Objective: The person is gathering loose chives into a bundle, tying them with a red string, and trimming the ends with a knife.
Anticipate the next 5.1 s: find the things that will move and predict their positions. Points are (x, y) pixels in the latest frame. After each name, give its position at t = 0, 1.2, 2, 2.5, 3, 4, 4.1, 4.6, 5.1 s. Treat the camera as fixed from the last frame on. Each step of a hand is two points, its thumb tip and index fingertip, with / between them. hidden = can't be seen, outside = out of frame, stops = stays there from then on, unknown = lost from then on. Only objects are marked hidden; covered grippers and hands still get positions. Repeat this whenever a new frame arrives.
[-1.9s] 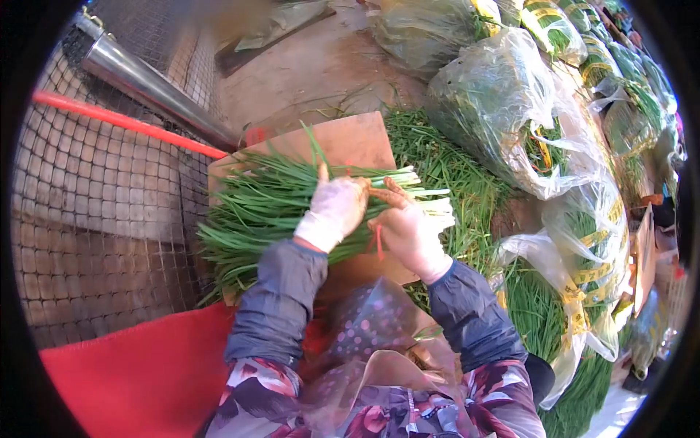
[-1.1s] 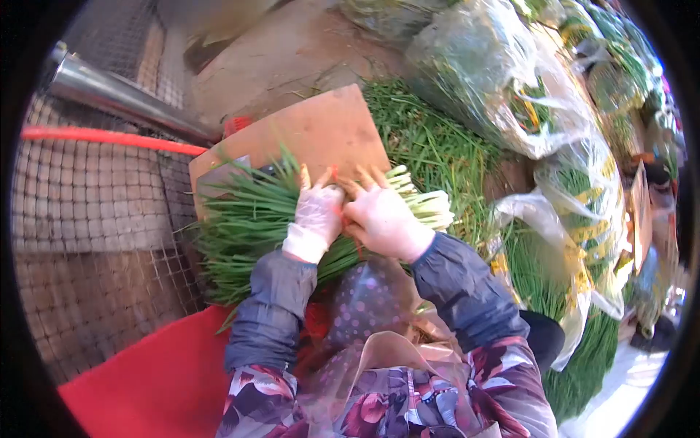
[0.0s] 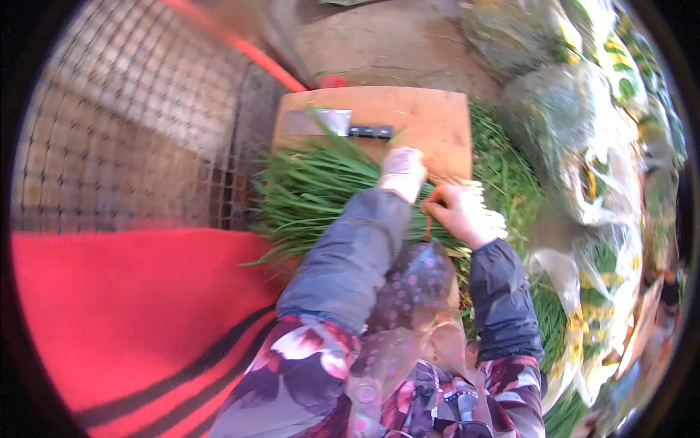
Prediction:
bundle of green chives: (345, 192) (363, 193) (357, 189) (354, 190) (376, 190) (354, 193) (350, 195) (353, 180) (359, 186)
red string: (427, 219) (414, 215) (432, 214) (431, 222) (429, 220) (424, 215) (424, 214) (425, 190) (418, 201)
left hand: (423, 161)/(417, 161) (426, 167)/(420, 163) (427, 174)/(421, 170) (430, 172)/(424, 171) (433, 194)/(431, 190) (423, 183)/(420, 174) (428, 203)/(416, 166) (421, 205)/(412, 152) (413, 226)/(421, 164)
right hand: (425, 205)/(432, 207) (428, 214)/(426, 213) (424, 186)/(424, 190) (421, 185)/(426, 191) (433, 229)/(434, 166) (422, 189)/(426, 185) (423, 185)/(426, 179) (417, 183)/(411, 190) (423, 175)/(416, 176)

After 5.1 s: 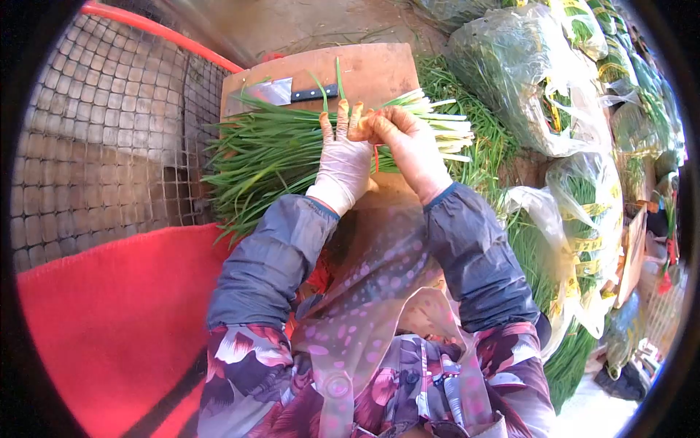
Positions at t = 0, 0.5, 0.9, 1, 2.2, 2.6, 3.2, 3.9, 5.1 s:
bundle of green chives: (310, 148) (325, 134) (342, 150) (340, 149) (260, 169) (277, 162) (258, 162) (280, 141) (350, 140)
red string: (375, 153) (375, 146) (361, 172) (361, 172) hidden hidden hidden hidden (349, 141)
cleaver with black handle: (278, 93) (278, 93) (278, 93) (278, 93) (278, 93) (278, 93) (278, 93) (275, 97) (473, 161)
left hand: (375, 179)/(371, 113) (369, 154)/(362, 98) (348, 176)/(359, 119) (342, 181)/(352, 119) (357, 181)/(368, 164) (353, 177)/(351, 149) (330, 163)/(343, 137) (357, 167)/(369, 149) (399, 130)/(362, 67)
right hand: (372, 118)/(365, 121) (382, 195)/(373, 183) (420, 155)/(393, 105) (422, 157)/(396, 109) (272, 159)/(280, 145) (235, 118)/(232, 122) (244, 119)/(249, 111) (318, 94)/(309, 81) (479, 217)/(482, 195)

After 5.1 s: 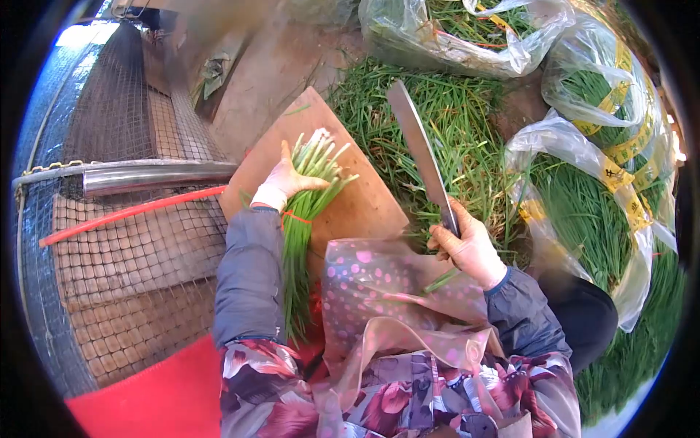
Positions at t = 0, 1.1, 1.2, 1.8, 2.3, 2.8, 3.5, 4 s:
bundle of green chives: (301, 214) (294, 223) (293, 222) (310, 216) (310, 213) (300, 236) (277, 180) (281, 215)
red string: (296, 218) (298, 214) (297, 212) (302, 251) (307, 284) (281, 242) (281, 203) (282, 179)
cleaver with black handle: (423, 157) (373, 198) (367, 191) (380, 214) (369, 204) (411, 178) (418, 195) (363, 211)
left hand: (328, 183)/(281, 144) (352, 214)/(330, 171) (351, 213)/(331, 172) (348, 232)/(320, 158) (342, 217)/(325, 166) (319, 233)/(342, 188) (316, 195)/(281, 125) (341, 207)/(320, 166)
right hand: (433, 229)/(438, 194) (401, 247)/(407, 233) (394, 235)/(400, 224) (399, 257)/(402, 233) (397, 242)/(403, 227) (422, 230)/(423, 220) (426, 242)/(425, 230) (391, 258)/(389, 232)

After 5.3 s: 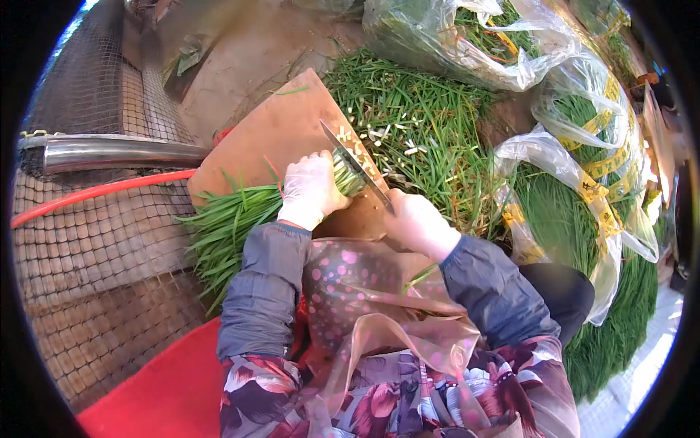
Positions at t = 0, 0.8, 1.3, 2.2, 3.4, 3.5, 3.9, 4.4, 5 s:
bundle of green chives: (273, 203) (298, 211) (273, 231) (374, 293) outside hidden (465, 420) (468, 338) (433, 356)
red string: (276, 177) (284, 205) (289, 223) (367, 295) outside hidden (414, 437) (480, 395) (429, 331)
cleaver with black handle: (355, 164) (390, 165) (224, 166) (223, 221) stops
left hand: (347, 196)/(325, 163) (306, 231)/(274, 155) (303, 258)/(281, 195) (365, 317)/(348, 266) outside unknown
right hand: (385, 205)/(389, 201) (404, 211)/(405, 208) (262, 150)/(246, 151) (495, 250)/(507, 223) outside/(580, 418) unknown

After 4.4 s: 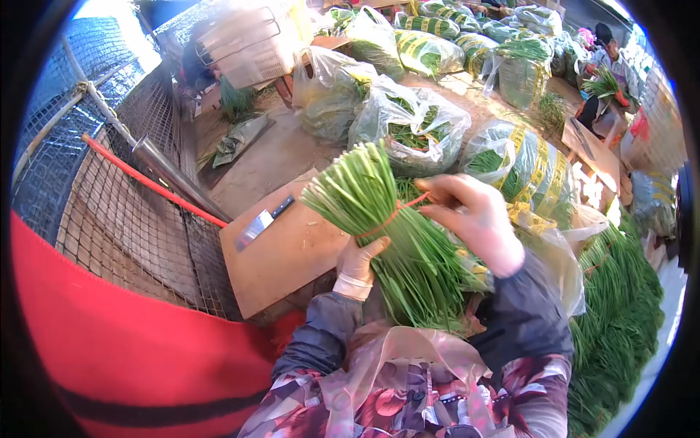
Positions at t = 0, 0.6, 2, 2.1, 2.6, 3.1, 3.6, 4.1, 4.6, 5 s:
bundle of green chives: (394, 241) (370, 237) (342, 220) (335, 217) (342, 218) (348, 227) (346, 225) (360, 231) (356, 225) (371, 221)
red string: (388, 219) (360, 206) (292, 197) (283, 196) (283, 196) (277, 200) (274, 197) (283, 195) (278, 204) (335, 191)
left hand: (386, 238)/(380, 217) (357, 223)/(351, 203) (297, 218)/(303, 205) (290, 220)/(299, 206) (289, 221)/(305, 203) (283, 229)/(298, 212) (283, 225)/(298, 209) (291, 226)/(307, 205) (284, 223)/(306, 208) (335, 216)/(341, 199)
right hand: (417, 203)/(419, 183) (501, 131)/(493, 128) (433, 314)/(440, 309) (455, 296)/(460, 291) (420, 210)/(429, 205) (451, 206)/(455, 198) (478, 232)/(485, 237) (453, 210)/(455, 193) (504, 218)/(500, 217) (442, 252)/(490, 156)

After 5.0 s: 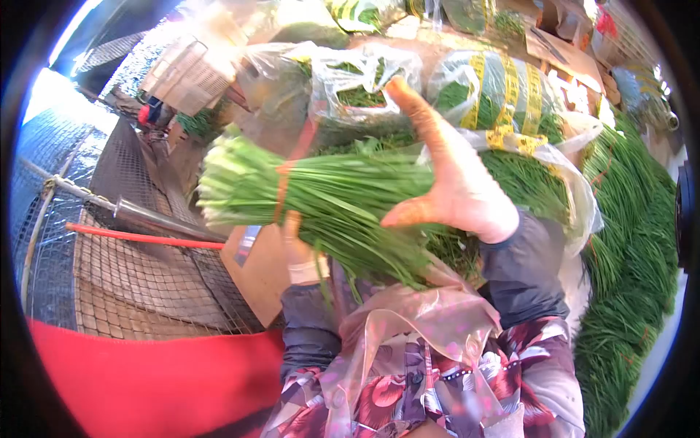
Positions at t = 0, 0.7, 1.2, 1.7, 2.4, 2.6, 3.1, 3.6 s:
bundle of green chives: (328, 199) (405, 187) (382, 221) (385, 227) (387, 226) (384, 228) (388, 226) (386, 232)
red string: (282, 184) (411, 182) (372, 213) (374, 218) (377, 221) (378, 226) (378, 230) (373, 238)
left hand: (288, 208)/(293, 188) (358, 204)/(311, 169) (291, 177)/(291, 180) (343, 226)/(329, 217) (329, 203)/(314, 197) (294, 179)/(287, 182) (331, 202)/(322, 199) (331, 178)/(338, 164)
right hand: (384, 217)/(400, 87) (407, 214)/(435, 147) (386, 240)/(387, 177) (391, 244)/(388, 189) (393, 246)/(389, 194) (395, 249)/(390, 197) (395, 250)/(387, 198) (397, 256)/(380, 206)

